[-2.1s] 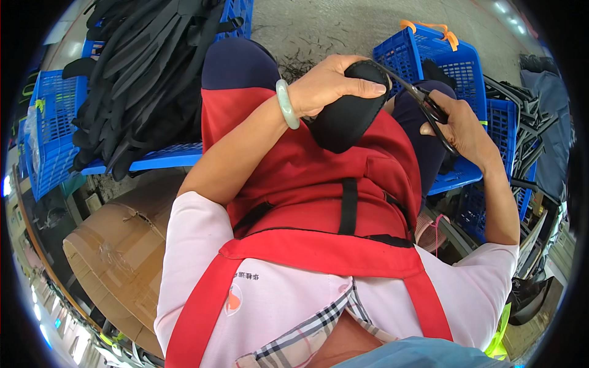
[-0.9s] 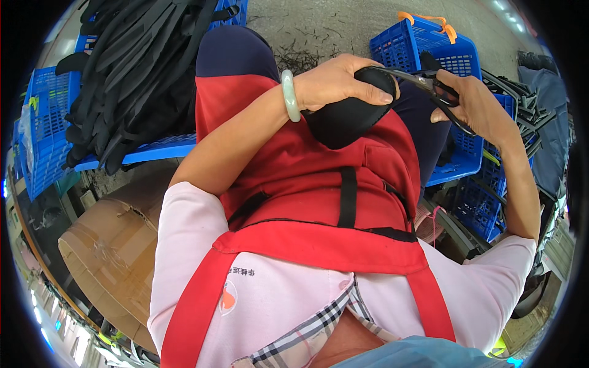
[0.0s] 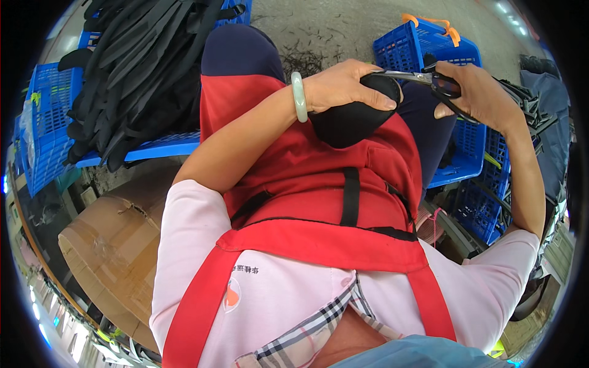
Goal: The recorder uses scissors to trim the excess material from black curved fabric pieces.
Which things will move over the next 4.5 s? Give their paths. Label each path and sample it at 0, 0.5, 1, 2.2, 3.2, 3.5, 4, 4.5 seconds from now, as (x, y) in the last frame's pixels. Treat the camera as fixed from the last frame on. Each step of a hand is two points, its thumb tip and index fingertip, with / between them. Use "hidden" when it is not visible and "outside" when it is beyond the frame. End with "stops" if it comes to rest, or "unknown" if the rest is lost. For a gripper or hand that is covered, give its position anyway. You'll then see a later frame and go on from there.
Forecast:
black-handled scissors: (429, 79) (431, 55) (513, 68) (383, 55) (374, 81) (369, 79) (365, 73) (364, 73)
black curved fabric piece: (352, 117) (355, 111) (408, 39) outside outside stops
left hand: (391, 109)/(394, 97) (390, 105)/(393, 82) (367, 82)/(367, 87) (334, 44)/(329, 26) (334, 53)/(329, 37) (333, 55)/(331, 33) (328, 34)/(324, 24) (330, 43)/(326, 26)
right hand: (437, 114)/(448, 81) (429, 89)/(440, 74) (480, 62)/(480, 57) (370, 84)/(375, 77) (369, 127)/(382, 99) (364, 119)/(380, 99) (357, 111)/(374, 92) (356, 116)/(374, 87)

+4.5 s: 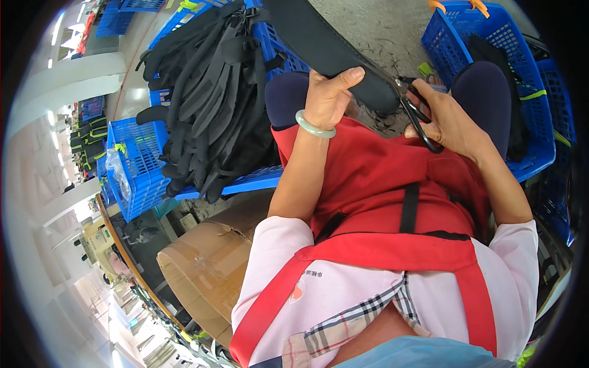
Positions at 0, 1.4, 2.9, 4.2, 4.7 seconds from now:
black-handled scissors: (402, 91) (400, 90) (396, 86) (393, 81) (393, 80)
right hand: (404, 136)/(418, 101) (399, 119)/(417, 101) (406, 107)/(408, 88) (398, 100)/(408, 86) (396, 101)/(405, 87)

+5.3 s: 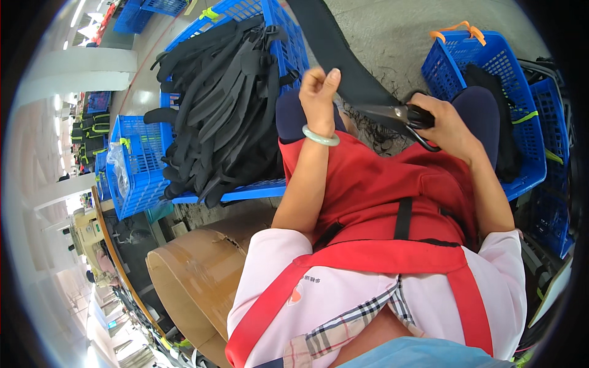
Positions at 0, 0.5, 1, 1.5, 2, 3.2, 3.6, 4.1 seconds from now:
black-handled scissors: (403, 113) (401, 96) (392, 102) (392, 106) (394, 104) (391, 102) (391, 107) (394, 106)
black curved fabric piece: (342, 63) (356, 98) (363, 96) (362, 104) (372, 105) (367, 109) (370, 112) (363, 107)
left hand: (334, 74)/(331, 71) (346, 84)/(347, 74) (358, 92)/(356, 79) (350, 89)/(351, 78) (366, 97)/(362, 84) (350, 86)/(350, 78) (355, 89)/(352, 80) (347, 82)/(346, 74)
right hand: (415, 129)/(412, 110) (404, 129)/(408, 116) (395, 136)/(400, 109) (395, 131)/(400, 116) (395, 131)/(400, 111) (395, 132)/(400, 109) (395, 133)/(401, 111) (397, 126)/(402, 112)

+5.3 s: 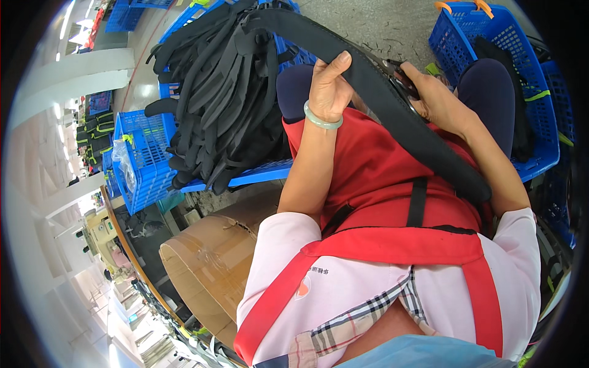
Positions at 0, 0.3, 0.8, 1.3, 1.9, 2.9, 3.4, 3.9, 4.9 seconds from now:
black-handled scissors: (391, 73) (391, 71) (391, 73) (392, 73) (393, 74) (534, 123) (521, 93) (481, 42) (486, 34)
black curved fabric piece: (371, 86) (373, 86) (374, 87) (373, 86) (376, 88) (511, 86) (499, 71) hidden hidden
left hand: (348, 57)/(340, 44) (352, 58)/(345, 44) (349, 58)/(345, 45) (350, 58)/(344, 45) (352, 57)/(349, 47) (380, 64)/(387, 56) (395, 81)/(397, 71) (261, 69)/(260, 63) (218, 57)/(218, 62)
right hand: (400, 98)/(403, 76) (403, 102)/(406, 78) (404, 106)/(406, 80) (398, 95)/(403, 81) (394, 97)/(397, 84) (529, 105)/(528, 107) (511, 90)/(510, 97) (477, 46)/(483, 44) (480, 38)/(486, 40)

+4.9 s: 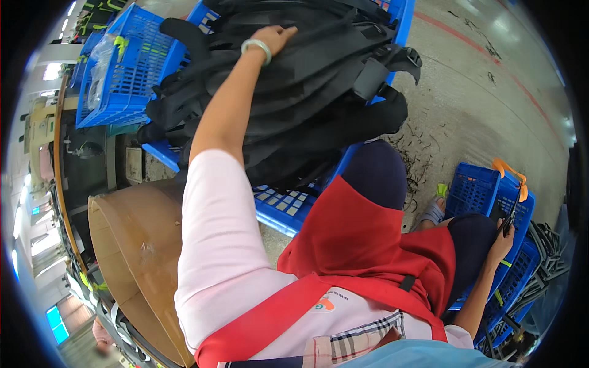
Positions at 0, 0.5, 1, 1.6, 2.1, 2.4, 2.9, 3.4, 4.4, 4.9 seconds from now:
black-handled scissors: (509, 221) (508, 215) (482, 206) (489, 233) (510, 218) (502, 210) (487, 227) (493, 220) (464, 239) (464, 242)
black curved fabric piece: hidden (290, 79) (322, 150) (501, 157) (500, 169) (487, 144) (483, 148) (483, 150) (477, 168) (475, 168)
left hand: (296, 30)/(286, 32) (298, 90)/(287, 72) (318, 151)/(348, 128) (481, 224)/(498, 191) (486, 202)/(493, 195) (480, 188)/(485, 179) (474, 197)/(478, 189) (472, 212)/(478, 203) (463, 211)/(471, 204) (461, 213)/(469, 203)
right hand: (503, 220)/(505, 222) (501, 217)/(504, 218) (472, 210)/(470, 205) (469, 245)/(475, 233) (491, 228)/(483, 223) (479, 217)/(481, 211) (470, 245)/(472, 234) (475, 227)/(479, 223) (447, 264)/(456, 247) (447, 264)/(456, 247)

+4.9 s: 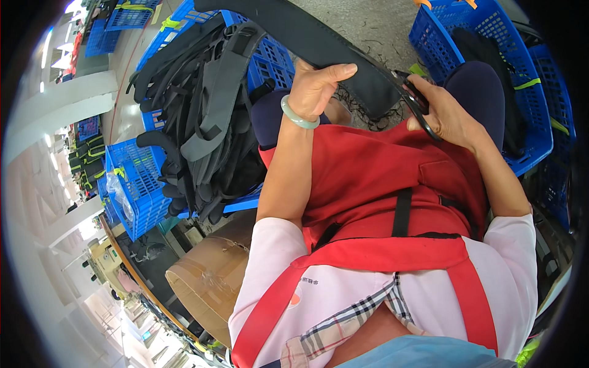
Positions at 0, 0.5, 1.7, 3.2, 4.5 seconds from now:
black-handled scissors: (403, 87) (400, 85) (385, 78) (391, 81) (385, 81)
left hand: (350, 70)/(344, 56) (359, 73)/(354, 58) (339, 58)/(339, 47) (343, 64)/(343, 49) (342, 68)/(338, 54)
right hand: (401, 123)/(411, 100) (395, 113)/(408, 96) (380, 125)/(392, 85) (390, 123)/(400, 90) (387, 129)/(401, 90)

